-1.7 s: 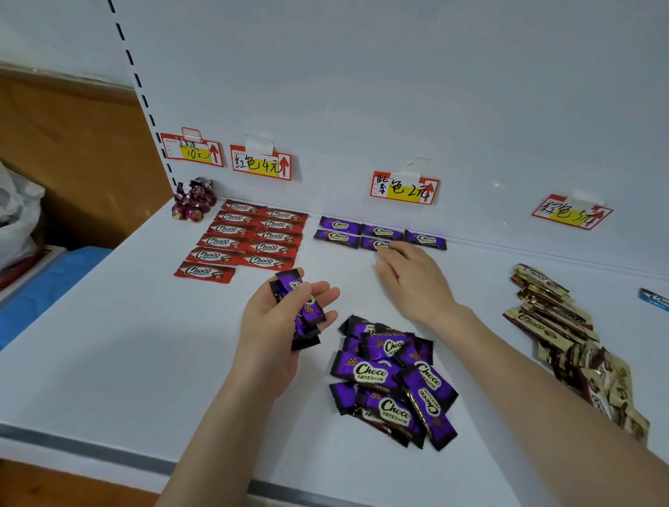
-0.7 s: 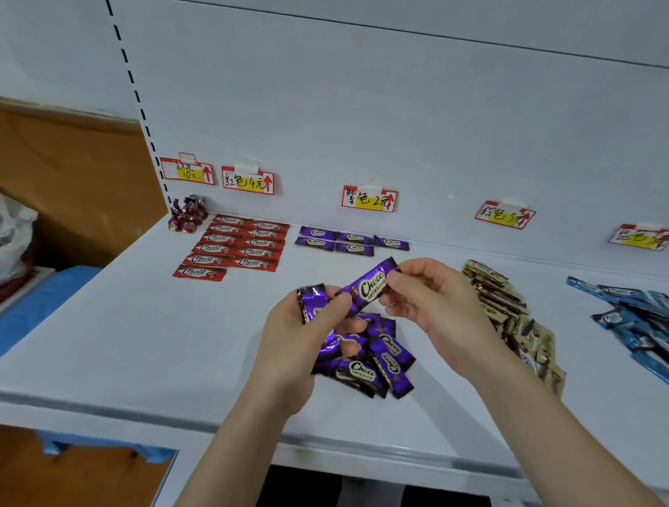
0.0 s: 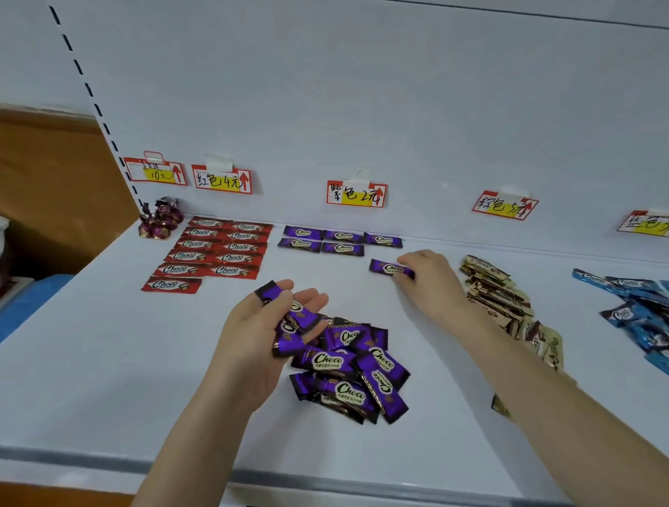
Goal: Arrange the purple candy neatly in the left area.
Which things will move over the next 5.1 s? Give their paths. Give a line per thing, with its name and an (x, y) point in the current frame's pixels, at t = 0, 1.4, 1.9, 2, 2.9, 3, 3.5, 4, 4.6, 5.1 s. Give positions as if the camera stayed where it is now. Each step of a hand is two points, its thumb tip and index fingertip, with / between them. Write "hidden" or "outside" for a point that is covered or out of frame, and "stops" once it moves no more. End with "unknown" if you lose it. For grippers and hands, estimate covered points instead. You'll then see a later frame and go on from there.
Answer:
purple Choco candy bar: (392, 270) (380, 250) (384, 252) stops
purple Choco candy bar: (287, 305) (287, 303) (291, 286) (293, 283) (316, 270) (319, 269) (296, 258) stops
purple Choco candy bar: (289, 337) (286, 332) (274, 335) (278, 339) (239, 325) (231, 323) (219, 327) (219, 328) (226, 315) (289, 267)
left hand: (289, 292)/(299, 281) (289, 287)/(295, 277) (288, 286)/(294, 283) (292, 285)/(295, 280) (234, 293)/(236, 273) (229, 286)/(230, 273) (209, 286)/(220, 273) (209, 288)/(220, 276) (205, 282)/(221, 266) (275, 279)/(273, 270)
right hand: (398, 270)/(397, 261) (382, 255)/(379, 251) (347, 257)/(342, 262) (314, 283)/(315, 282) (318, 267)/(322, 261) (316, 264)/(323, 259) (291, 265)/(293, 261) (286, 269)/(289, 254) (286, 251)/(278, 250) (299, 283)/(294, 278)

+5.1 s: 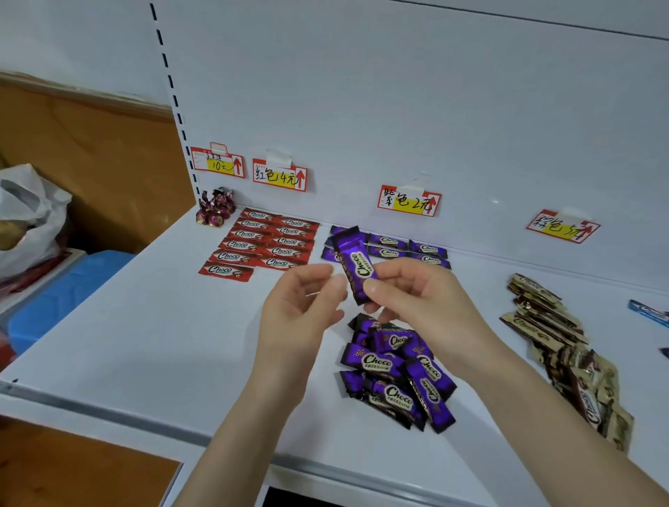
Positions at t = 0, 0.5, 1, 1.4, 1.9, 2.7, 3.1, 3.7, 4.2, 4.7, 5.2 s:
purple Choco candy bar: (358, 266) (394, 286) (399, 288) (382, 266) (382, 265) (389, 268) stops
purple Choco candy bar: (430, 396) (430, 396) (430, 396) (430, 396) (430, 396) (435, 405) (473, 393) (483, 371) (451, 309) (426, 301) (421, 308)
bunch of purple Choco candy bars: (385, 370) (385, 370) (385, 370) (385, 370) (385, 370) (395, 369) (398, 369) (370, 326) (347, 325) (355, 337) (355, 336)
left hand: (341, 276)/(338, 267) (352, 286)/(368, 277) (398, 355)/(392, 309) (396, 355)/(390, 312) (396, 354)/(391, 311) (425, 434)/(399, 306) (433, 429)/(417, 325) (399, 336)/(388, 313) (382, 318)/(364, 308) (392, 331)/(377, 320) (391, 317)/(379, 312)
right hand: (362, 283)/(358, 277) (395, 275)/(394, 268) (399, 293)/(394, 288) (385, 273)/(380, 263) (387, 271)/(382, 257) (416, 387)/(421, 371) (461, 382)/(464, 371) (475, 358)/(476, 351) (451, 304)/(444, 291) (423, 297)/(429, 285) (411, 308)/(416, 289)

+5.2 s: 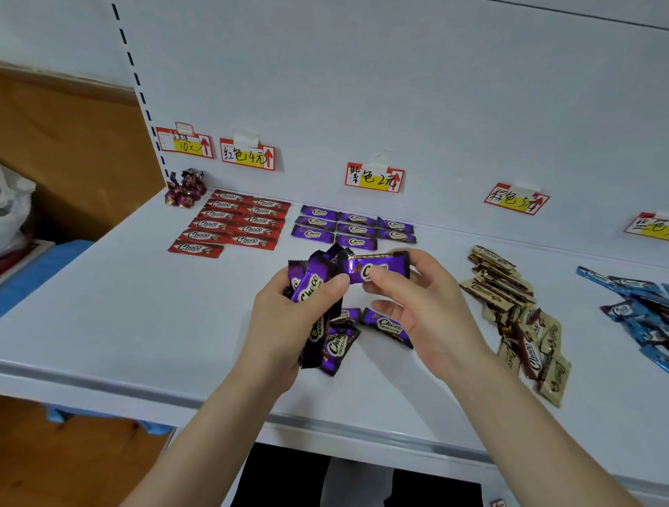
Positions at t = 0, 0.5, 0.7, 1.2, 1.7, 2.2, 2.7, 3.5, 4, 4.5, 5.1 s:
purple Choco candy bar: (376, 269) (370, 272) (375, 279) (412, 274) (400, 257) (396, 246) (396, 246) hidden hidden (399, 247) (399, 247)
purple Choco candy bar: hidden hidden hidden hidden hidden hidden hidden (337, 269) (335, 261) (327, 273) (305, 249)
bunch of purple Choco candy bars: (317, 298) (307, 293) (307, 293) (305, 294) (311, 290) (311, 294) (309, 292) (297, 297) (250, 301) (239, 303) (232, 302)
left hand: (347, 276)/(337, 273) (336, 268)/(327, 273) (338, 267)/(329, 268) (333, 277)/(320, 281) (339, 275)/(328, 277) (337, 278)/(327, 281) (336, 274)/(326, 277) (328, 265)/(325, 266) (274, 270)/(267, 276) (261, 275)/(254, 284) (253, 273)/(247, 279)
right hand: (366, 268)/(373, 252) (381, 271)/(375, 262) (374, 291)/(376, 263) (413, 274)/(411, 260) (402, 268)/(400, 262) (398, 256)/(396, 254) (398, 255)/(395, 255) (350, 252)/(347, 256) (352, 256)/(352, 242) (333, 276)/(329, 270) (313, 254)/(310, 260)

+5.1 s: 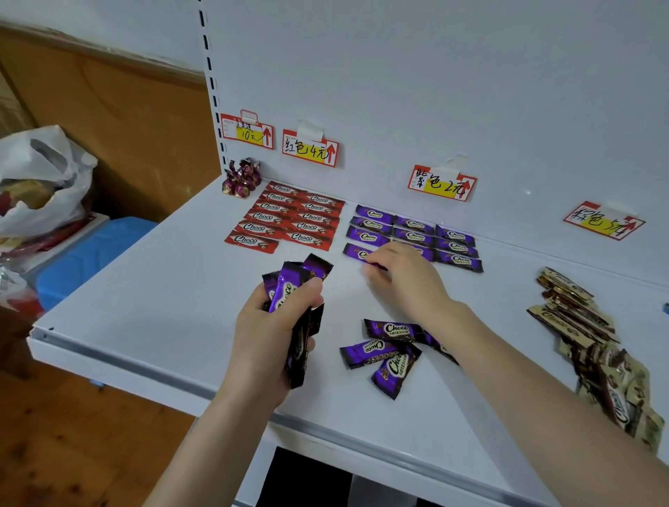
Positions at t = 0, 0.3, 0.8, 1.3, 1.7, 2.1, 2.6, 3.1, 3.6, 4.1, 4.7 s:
purple Choco candy bar: hidden hidden hidden (362, 280) (389, 286) (427, 286) (421, 289) (408, 266) (407, 263) (409, 264) (412, 265)
purple Choco candy bar: hidden hidden hidden hidden hidden hidden hidden hidden hidden (364, 302) (423, 300)
bunch of purple Choco candy bars: (295, 307) (293, 307) (294, 308) (327, 313) (331, 310) (328, 315) (324, 314) (326, 314) (325, 315) (358, 336) (383, 337)
left hand: (320, 279)/(311, 284) (319, 279)/(311, 285) (320, 280)/(312, 285) (364, 283)/(355, 280) (364, 285)/(353, 286) (360, 287)/(350, 289) (354, 284)/(343, 287) (355, 285)/(344, 286) (353, 283)/(345, 288) (411, 310)/(393, 284) (401, 293)/(415, 296)
right hand: (370, 260)/(364, 265) (368, 257)/(365, 261) (367, 257)/(363, 252) (366, 270)/(366, 278) (398, 281)/(395, 263) (428, 269)/(418, 245) (423, 285)/(422, 269) (412, 278)/(408, 262) (411, 274)/(407, 263) (378, 274)/(376, 284) (435, 288)/(436, 286)

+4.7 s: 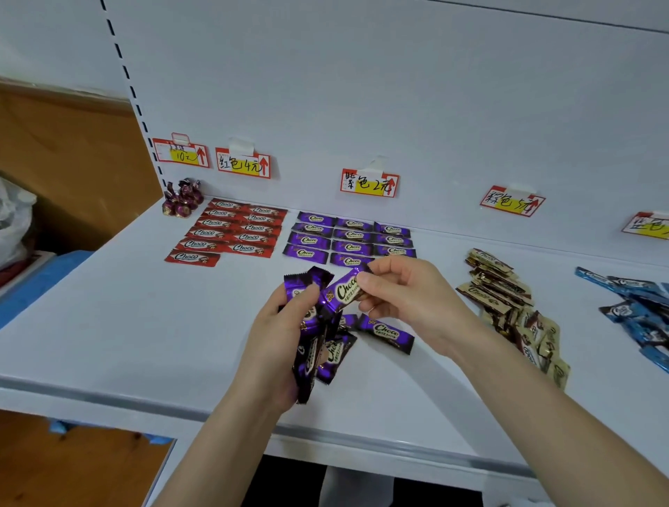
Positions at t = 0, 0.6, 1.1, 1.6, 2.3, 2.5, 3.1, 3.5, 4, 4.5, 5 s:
purple Choco candy bar: (346, 289) (400, 288) (396, 264) (393, 264) (398, 265) stops
purple Choco candy bar: hidden hidden hidden hidden (319, 301) (305, 304) (304, 285) (295, 275) (293, 265) (299, 266) (299, 266)
bunch of purple Choco candy bars: (307, 326) (307, 319) (291, 323) (290, 327) (283, 329) (267, 332) (222, 327) (217, 328) (216, 331) (218, 323) (252, 279)
left hand: (321, 284)/(332, 285) (321, 281)/(322, 280) (294, 294)/(311, 299) (298, 297)/(305, 287) (307, 297)/(306, 301) (282, 291)/(286, 300) (227, 286)/(236, 291) (221, 287)/(230, 291) (221, 291)/(228, 292) (219, 281)/(226, 283) (254, 253)/(268, 258)
right hand: (356, 277)/(356, 274) (405, 297)/(397, 289) (399, 276)/(394, 268) (397, 276)/(392, 267) (326, 281)/(326, 282) (319, 291)/(318, 294) (320, 275)/(322, 274) (296, 284)/(297, 282) (295, 278)/(296, 272) (315, 250)/(310, 245) (308, 304)/(298, 309)

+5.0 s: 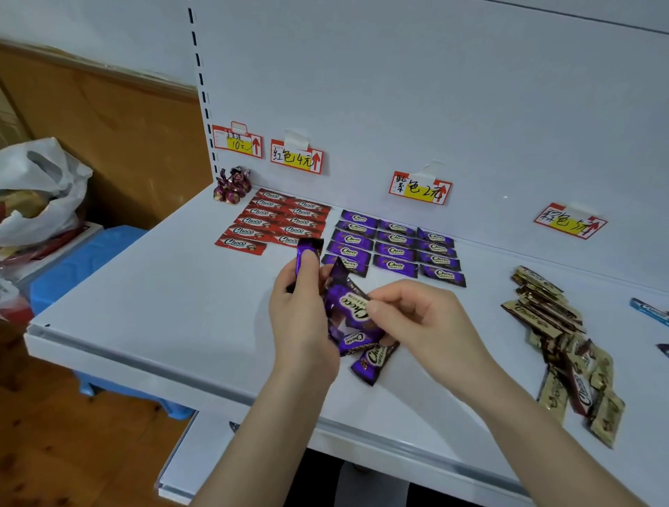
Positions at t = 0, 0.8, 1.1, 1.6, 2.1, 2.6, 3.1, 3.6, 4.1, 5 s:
purple Choco candy bar: (353, 303) (393, 315) (412, 294) (413, 307) (387, 280) (386, 276) (393, 277) (401, 279) stops
purple Choco candy bar: hidden hidden (330, 312) (322, 315) (322, 316) (320, 316) (362, 326) (424, 300) (452, 307) (438, 289)
bunch of purple Choco candy bars: (308, 272) (338, 304) (311, 310) (304, 313) (306, 314) (304, 315) (341, 311) (371, 321) (366, 334) (347, 329)
left hand: (312, 247)/(326, 254) (361, 277)/(360, 279) (326, 280)/(326, 282) (315, 283)/(317, 287) (315, 287)/(317, 288) (311, 285)/(315, 283) (336, 273)/(358, 269) (393, 299)/(392, 291) (375, 302)/(383, 295) (356, 297)/(363, 290)
right hand: (364, 303)/(357, 307) (384, 315)/(381, 286) (419, 284)/(432, 275) (428, 317)/(413, 306) (393, 292)/(387, 280) (391, 289)/(385, 272) (356, 306)/(359, 286) (431, 313)/(419, 298) (449, 301)/(440, 289) (438, 300)/(434, 286)

